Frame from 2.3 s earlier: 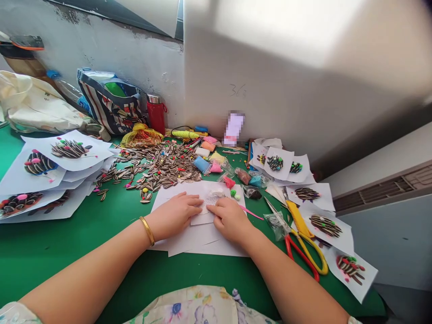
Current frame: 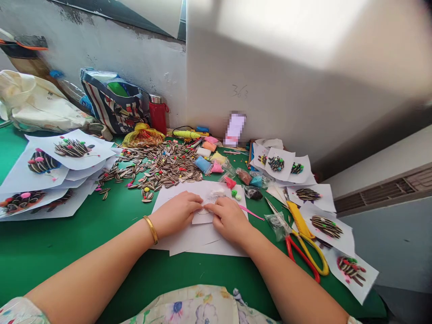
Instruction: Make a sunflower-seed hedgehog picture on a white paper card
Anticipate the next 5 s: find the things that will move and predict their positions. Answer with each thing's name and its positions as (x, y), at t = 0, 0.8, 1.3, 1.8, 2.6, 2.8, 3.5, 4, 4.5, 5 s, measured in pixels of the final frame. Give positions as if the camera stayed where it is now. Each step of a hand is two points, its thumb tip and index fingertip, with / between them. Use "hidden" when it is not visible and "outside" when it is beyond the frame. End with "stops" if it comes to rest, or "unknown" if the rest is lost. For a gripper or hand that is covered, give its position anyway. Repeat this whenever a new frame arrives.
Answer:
right hand: (216, 215)/(204, 208) (217, 214)/(206, 208) (216, 216)/(204, 209) (214, 218)/(202, 211) (214, 220)/(200, 212) (213, 219)/(200, 213) (213, 221)/(199, 216) (211, 223)/(198, 220) (214, 220)/(202, 219) (221, 216)/(211, 218)

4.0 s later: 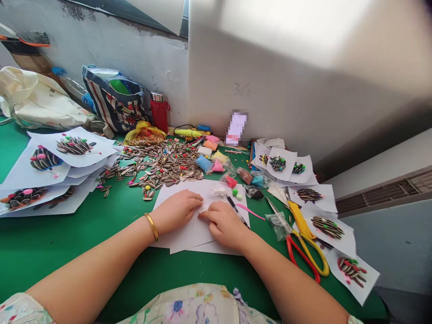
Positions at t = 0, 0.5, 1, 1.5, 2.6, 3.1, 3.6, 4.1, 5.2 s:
left hand: (195, 207)/(202, 211) (194, 208)/(202, 214) (194, 211)/(202, 214) (193, 212)/(208, 213) (198, 220)/(205, 207) (199, 220)/(205, 206) (201, 213)/(204, 210) (197, 214)/(206, 211) (196, 218)/(208, 209)
right hand: (212, 222)/(199, 219) (215, 219)/(202, 218) (221, 215)/(211, 217) (220, 215)/(211, 217) (218, 214)/(210, 216) (220, 213)/(208, 208) (217, 214)/(206, 211) (219, 212)/(210, 211) (220, 212)/(209, 208)

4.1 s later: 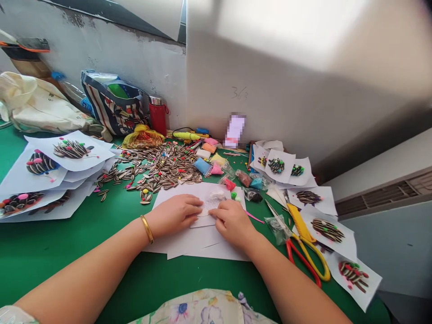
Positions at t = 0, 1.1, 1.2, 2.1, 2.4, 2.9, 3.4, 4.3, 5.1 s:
right hand: (218, 216)/(209, 214) (219, 216)/(208, 211) (217, 217)/(206, 210) (213, 220)/(202, 214) (212, 223)/(200, 217) (210, 225)/(197, 217) (212, 224)/(201, 223) (214, 224)/(207, 228) (215, 225)/(209, 230)

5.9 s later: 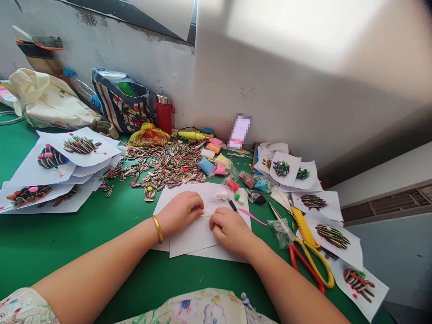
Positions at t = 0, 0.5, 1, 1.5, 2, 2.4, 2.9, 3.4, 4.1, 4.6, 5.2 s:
left hand: (201, 212)/(201, 212) (201, 210)/(202, 210) (199, 207)/(203, 209) (199, 207)/(203, 208) (199, 206)/(203, 209) (199, 206)/(204, 208) (199, 210)/(210, 212) stops
right hand: (218, 226)/(212, 230) (217, 225)/(212, 230) (215, 223)/(202, 216) (216, 223)/(203, 214) (218, 218)/(206, 210) (219, 218)/(206, 209) (221, 218)/(209, 210) (220, 219)/(209, 212) (220, 217)/(209, 211) (219, 219)/(208, 211) (217, 222)/(204, 217)

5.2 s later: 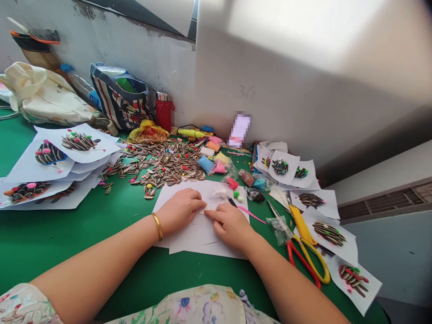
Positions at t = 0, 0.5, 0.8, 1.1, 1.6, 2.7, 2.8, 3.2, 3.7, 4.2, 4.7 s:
left hand: (199, 207)/(206, 209) (197, 206)/(205, 209) (198, 206)/(206, 209) (199, 206)/(206, 208) (199, 206)/(205, 208) (203, 215)/(198, 212) (203, 215)/(199, 212) (202, 209)/(199, 209) (204, 210)/(200, 209) (205, 211)/(200, 209) (207, 212)/(202, 209)
right hand: (216, 220)/(204, 214) (214, 222)/(201, 215) (212, 222)/(199, 215) (214, 221)/(202, 212) (216, 218)/(204, 209) (218, 217)/(212, 215) stops

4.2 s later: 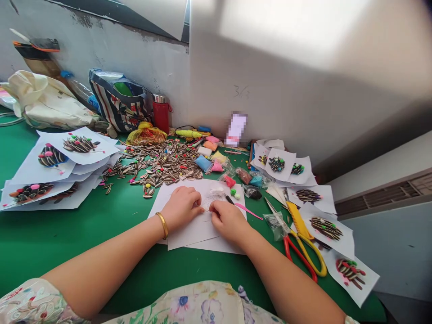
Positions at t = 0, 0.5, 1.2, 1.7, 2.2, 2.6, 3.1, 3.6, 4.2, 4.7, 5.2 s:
left hand: (202, 209)/(198, 207) (204, 210)/(199, 207) (204, 205)/(199, 206) (202, 203)/(198, 205) (201, 205)/(198, 206) (202, 207)/(199, 205) (189, 213)/(200, 215) (189, 216)/(202, 212) (197, 213)/(198, 211) (198, 206)/(197, 210) (199, 207)/(197, 208)

